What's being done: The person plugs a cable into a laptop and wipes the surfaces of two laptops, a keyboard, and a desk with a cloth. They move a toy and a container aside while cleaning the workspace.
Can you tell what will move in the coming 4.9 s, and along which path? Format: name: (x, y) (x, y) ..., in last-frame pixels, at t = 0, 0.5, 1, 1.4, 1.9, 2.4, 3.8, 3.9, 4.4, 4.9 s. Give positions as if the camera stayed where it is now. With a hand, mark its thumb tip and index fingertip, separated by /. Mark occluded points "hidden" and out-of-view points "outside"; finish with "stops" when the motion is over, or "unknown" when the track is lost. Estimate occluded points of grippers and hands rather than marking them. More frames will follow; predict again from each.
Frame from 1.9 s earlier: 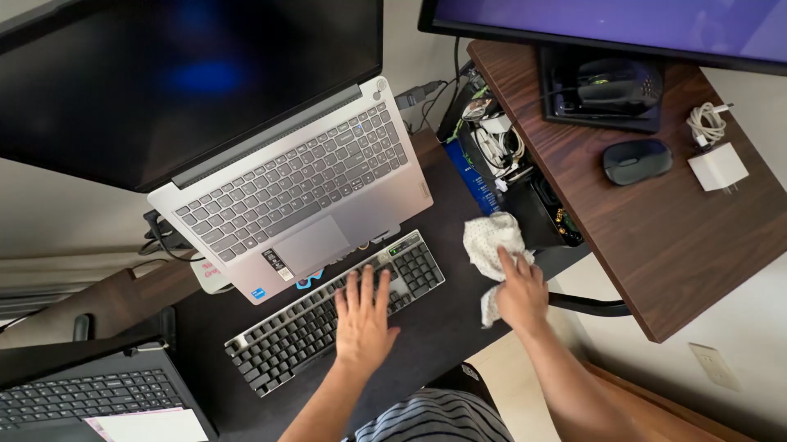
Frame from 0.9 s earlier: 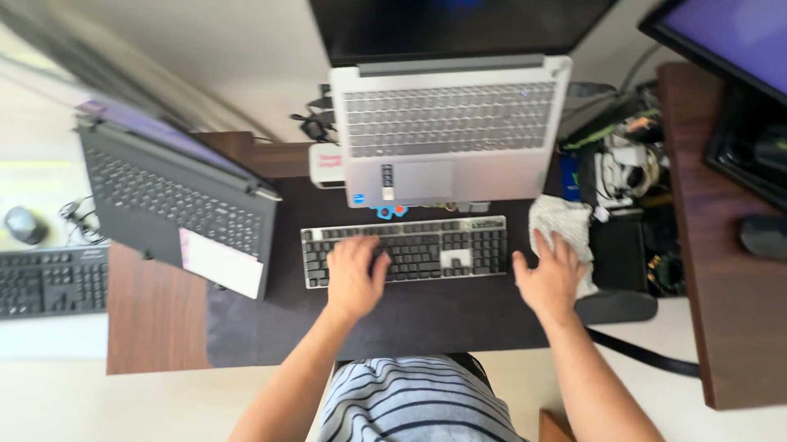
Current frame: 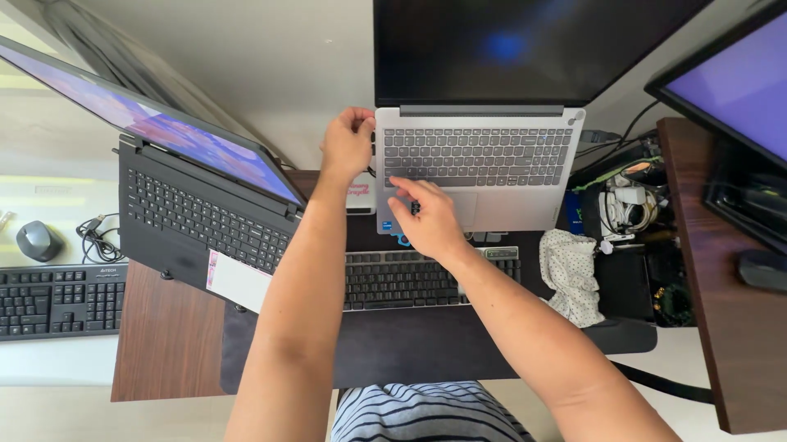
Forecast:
white dotted cloth: (569, 275) (569, 275) (569, 275) (569, 275) (569, 275) (573, 267) (562, 254) (569, 289) (551, 212) (567, 261)
black laptop cable: (370, 135) (369, 147) (359, 152) (358, 146) (369, 148) (351, 139) stops
left hand: (370, 120)/(373, 120) (351, 126)/(358, 125) (347, 152)/(337, 144) (354, 160)/(348, 146) (370, 175)/(362, 150) (513, 272)/(529, 249) (518, 299)/(533, 282) stops
right hand: (392, 202)/(393, 177) (364, 185)/(366, 171) (371, 175)/(368, 178) (365, 150)/(372, 162) (384, 157)/(404, 168) (556, 296)/(589, 281) (549, 252)/(565, 229) (555, 293)/(573, 272) (542, 205)/(558, 189) (550, 258)/(565, 239)

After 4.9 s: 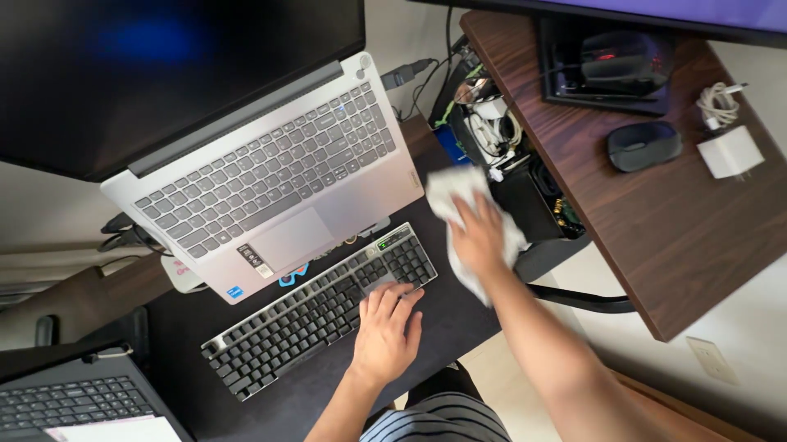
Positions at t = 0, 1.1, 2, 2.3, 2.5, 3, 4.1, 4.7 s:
white dotted cloth: (467, 219) (437, 171) (470, 224) (454, 229) (435, 164) (426, 148) (436, 220) (437, 163)
black keyboard with silver frame: (320, 311) (320, 311) (320, 311) (320, 311) (315, 315) (304, 323) stops
left hand: (418, 315)/(420, 291) (407, 312)/(409, 288) (409, 315)/(400, 275) (373, 338)/(347, 264) (359, 337)/(334, 264) (344, 348)/(322, 270) (350, 355)/(316, 281) (406, 347)/(381, 294)
right hand: (451, 222)/(454, 197) (429, 183)/(431, 155) (459, 242)/(463, 219) (446, 242)/(436, 216) (400, 181)/(395, 153) (392, 175)/(398, 139) (424, 254)/(422, 223) (398, 167)/(404, 138)

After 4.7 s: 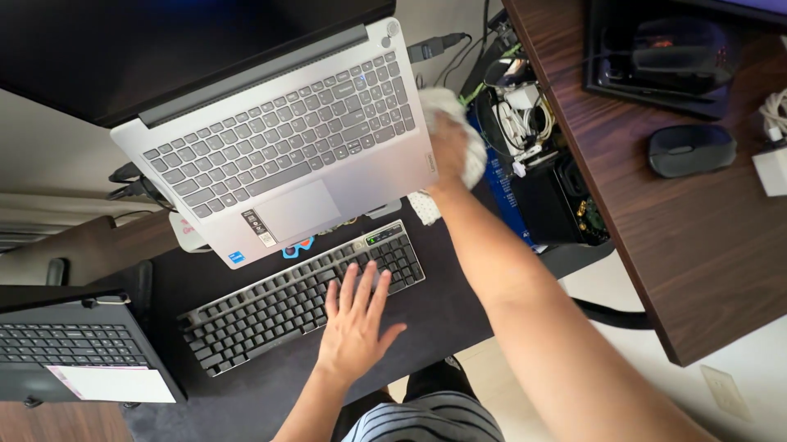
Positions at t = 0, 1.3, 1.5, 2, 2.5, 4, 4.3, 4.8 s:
white dotted cloth: (453, 147) (468, 269) (468, 269) (468, 269) (478, 254) (475, 194) (486, 216) (481, 204)
left hand: (402, 326)/(383, 270) (411, 312)/(390, 260) (412, 312)/(394, 259) (423, 312)/(410, 259) (432, 316)/(424, 263) (432, 321)/(424, 271) stops
right hand: (414, 150)/(422, 120) (414, 110)/(420, 95) (423, 114)/(439, 86) (441, 176)/(450, 152) (464, 284)/(472, 253) (465, 215)/(473, 189) (470, 229)/(483, 202) (472, 220)/(488, 187)

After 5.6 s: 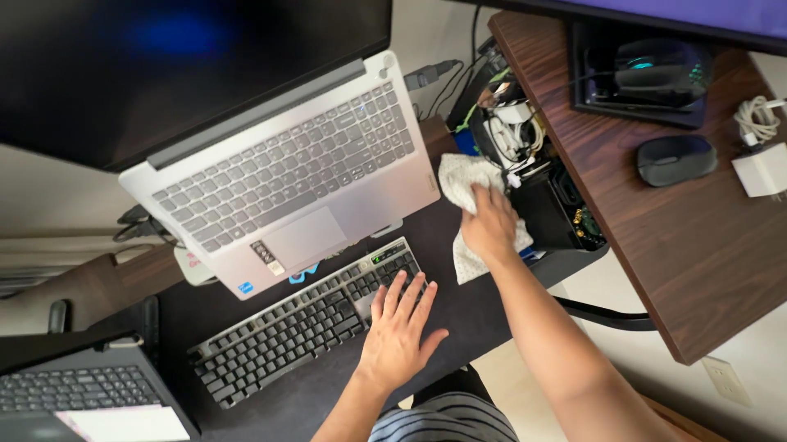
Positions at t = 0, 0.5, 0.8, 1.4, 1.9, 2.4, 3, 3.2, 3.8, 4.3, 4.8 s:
white dotted cloth: (477, 203) (481, 218) (496, 242) (467, 234) (450, 170) (477, 249) (491, 214) (457, 173) (473, 216) (505, 277) (527, 396)
left hand: (443, 333)/(432, 284) (445, 339)/(435, 287) (439, 336)/(430, 286) (442, 336)/(431, 286) (444, 337)/(436, 288) (444, 339)/(439, 290) (447, 338)/(438, 289) (450, 340)/(445, 290) (444, 354)/(442, 305) (409, 368)/(405, 321) (438, 388)/(441, 339)
right hand: (466, 209)/(474, 184) (465, 233)/(473, 208) (476, 266)/(483, 236) (457, 258)/(448, 233) (422, 195)/(423, 166) (472, 267)/(466, 239) (469, 222)/(484, 196) (436, 168)/(454, 135) (455, 229)/(454, 203) (496, 297)/(497, 267) (535, 383)/(543, 368)

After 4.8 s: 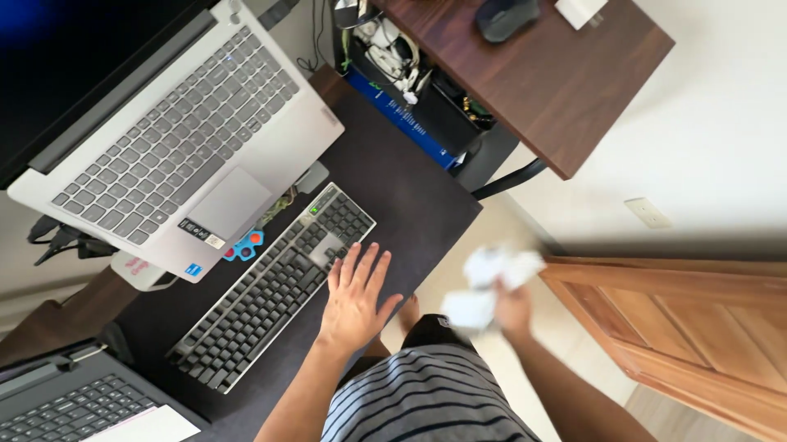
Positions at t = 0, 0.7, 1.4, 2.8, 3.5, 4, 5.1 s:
white dotted cloth: (489, 285) (491, 223) (432, 277) (283, 347) (275, 365) (290, 361) (266, 347)
black keyboard with silver frame: (272, 287) (272, 287) (286, 283) (343, 274) (341, 275) (343, 273) (337, 279)
left hand: (400, 297)/(387, 252) (429, 315)/(407, 272) (312, 321)/(260, 254) (224, 371)/(253, 342) (211, 385)/(258, 344) (221, 377)/(261, 342) (199, 396)/(258, 348)
right hand: (496, 274)/(500, 260) (488, 236)/(489, 217) (449, 287)/(440, 268) (320, 375)/(294, 349) (304, 379)/(273, 370) (324, 378)/(304, 361) (295, 351)/(266, 347)

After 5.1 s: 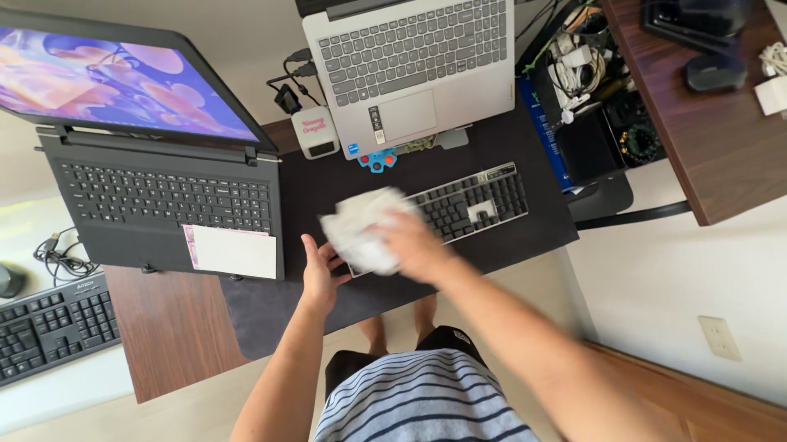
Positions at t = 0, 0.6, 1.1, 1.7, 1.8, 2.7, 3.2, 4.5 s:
white dotted cloth: (369, 228) (416, 242) (384, 298) (539, 249) (536, 260) (543, 204) (534, 201) (516, 202)
black keyboard with silver frame: (427, 219) (429, 219) (422, 220) (479, 153) (509, 134) (628, 130) (633, 149) (633, 149)
blue fidget toy with colored bubbles: (378, 160) (378, 160) (378, 160) (378, 160) (378, 160) (378, 160) (378, 160) (401, 166)
left hand: (305, 238)/(345, 237) (317, 233)/(343, 235) (326, 223)/(352, 228) (592, 197)/(525, 73) (651, 173)/(602, 43) outside (550, 169)/(535, 141) (400, 178)/(389, 160)
right hand: (387, 244)/(369, 229) (438, 263)/(424, 243) (419, 317)/(398, 306) (545, 274)/(547, 258) (545, 279)/(548, 262) (561, 245)/(561, 228) (518, 211)/(524, 193) (427, 159)/(428, 152)

